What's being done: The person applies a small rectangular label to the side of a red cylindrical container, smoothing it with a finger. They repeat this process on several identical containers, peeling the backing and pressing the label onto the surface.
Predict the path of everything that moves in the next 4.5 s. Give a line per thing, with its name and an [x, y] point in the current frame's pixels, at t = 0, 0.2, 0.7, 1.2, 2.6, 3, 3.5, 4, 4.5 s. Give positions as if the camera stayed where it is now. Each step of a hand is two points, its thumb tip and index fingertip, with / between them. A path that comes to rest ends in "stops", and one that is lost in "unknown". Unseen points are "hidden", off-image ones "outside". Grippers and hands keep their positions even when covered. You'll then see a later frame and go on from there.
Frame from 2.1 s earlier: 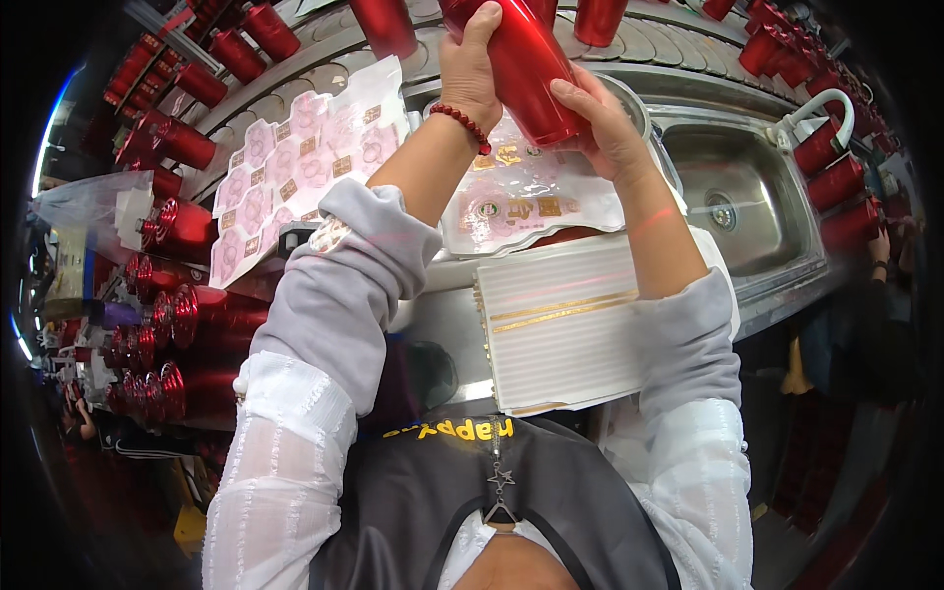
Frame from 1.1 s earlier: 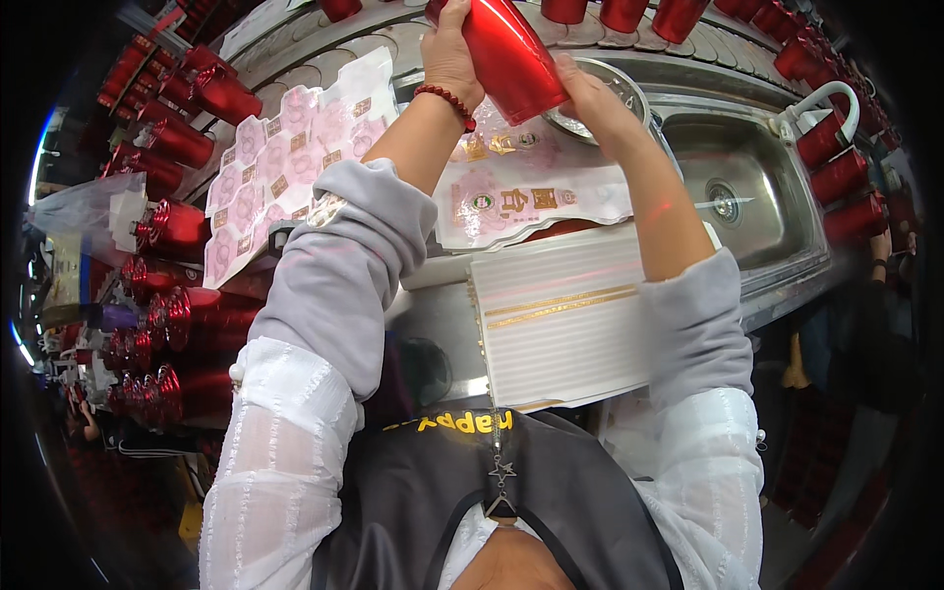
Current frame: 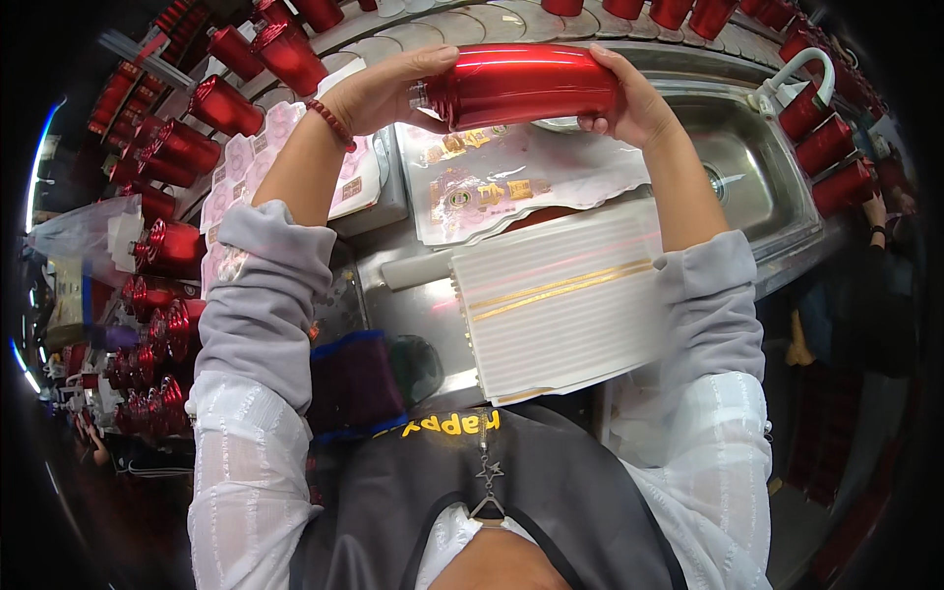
glossy red cylindrical bottle: [522, 84] [507, 82] [478, 93] [487, 93] [478, 100] [470, 96] [470, 105] [457, 117] [460, 123]
left hand: [445, 41]/[474, 55] [433, 36]/[459, 61] [440, 57]/[458, 82] [438, 67]/[459, 84] [420, 72]/[449, 90] [412, 73]/[446, 92] [417, 77]/[440, 94] [371, 106]/[417, 121] [353, 135]/[393, 132]
right hand: [591, 44]/[568, 68] [562, 31]/[549, 69] [573, 47]/[559, 54] [543, 52]/[551, 43] [517, 72]/[531, 41] [553, 84]/[563, 76] [512, 81]/[514, 47] [544, 77]/[525, 66] [556, 78]/[541, 66]

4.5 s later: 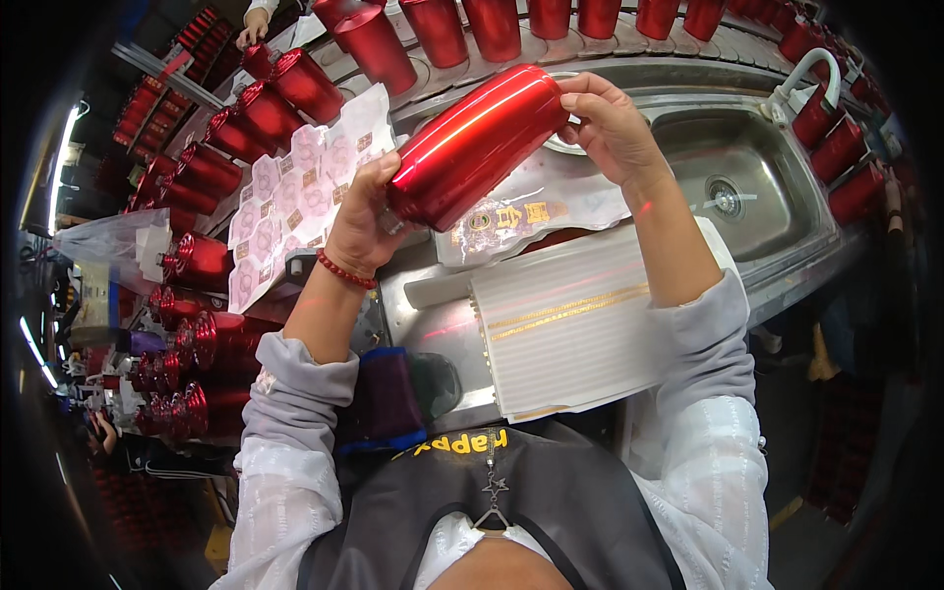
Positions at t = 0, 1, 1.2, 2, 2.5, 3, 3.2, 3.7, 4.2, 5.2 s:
glossy red cylindrical bottle: [478, 147] [405, 265] [398, 280] [391, 289] [395, 289] [402, 293] stops
left hand: [376, 159]/[416, 156] [308, 309]/[379, 249] [300, 328]/[374, 259] [303, 343]/[358, 263] [306, 337]/[361, 267] [314, 337]/[364, 273] [315, 338]/[365, 273] [318, 341]/[366, 275] [318, 344]/[365, 276] [368, 379]/[353, 283]
right hand: [568, 102]/[554, 90] [503, 204]/[498, 186] [494, 219]/[491, 201] [488, 231]/[487, 218] [484, 235]/[487, 221] [490, 239]/[489, 226] [491, 238]/[490, 224] [491, 242]/[493, 225] [487, 240]/[491, 225] [482, 235]/[499, 231]

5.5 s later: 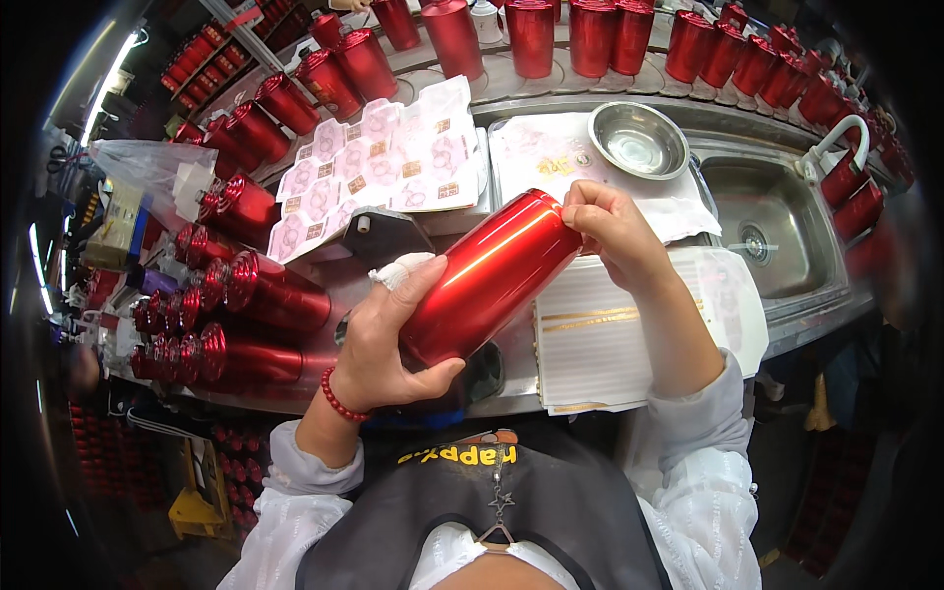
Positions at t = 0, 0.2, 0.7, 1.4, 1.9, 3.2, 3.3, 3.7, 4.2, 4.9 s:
glossy red cylindrical bottle: [487, 279] [475, 275] [482, 279] [485, 277] [486, 284] [478, 291] [479, 289] [483, 276] [489, 315] [485, 323]
left hand: [452, 356]/[437, 258] [414, 327]/[426, 252] [389, 311]/[442, 265] [436, 354]/[425, 255] [454, 369]/[453, 278] [431, 362]/[463, 300] [434, 357]/[469, 304] [432, 337]/[473, 329] [392, 382]/[391, 260] [370, 339]/[435, 294]
right hand: [563, 216]/[572, 223] [564, 223]/[563, 220] [574, 236]/[565, 220] [573, 226]/[569, 221] [566, 221]/[564, 228] [560, 240]/[561, 240] [555, 240]/[557, 235] [580, 233]/[575, 218] [575, 282]/[575, 217] [592, 297]/[583, 273]

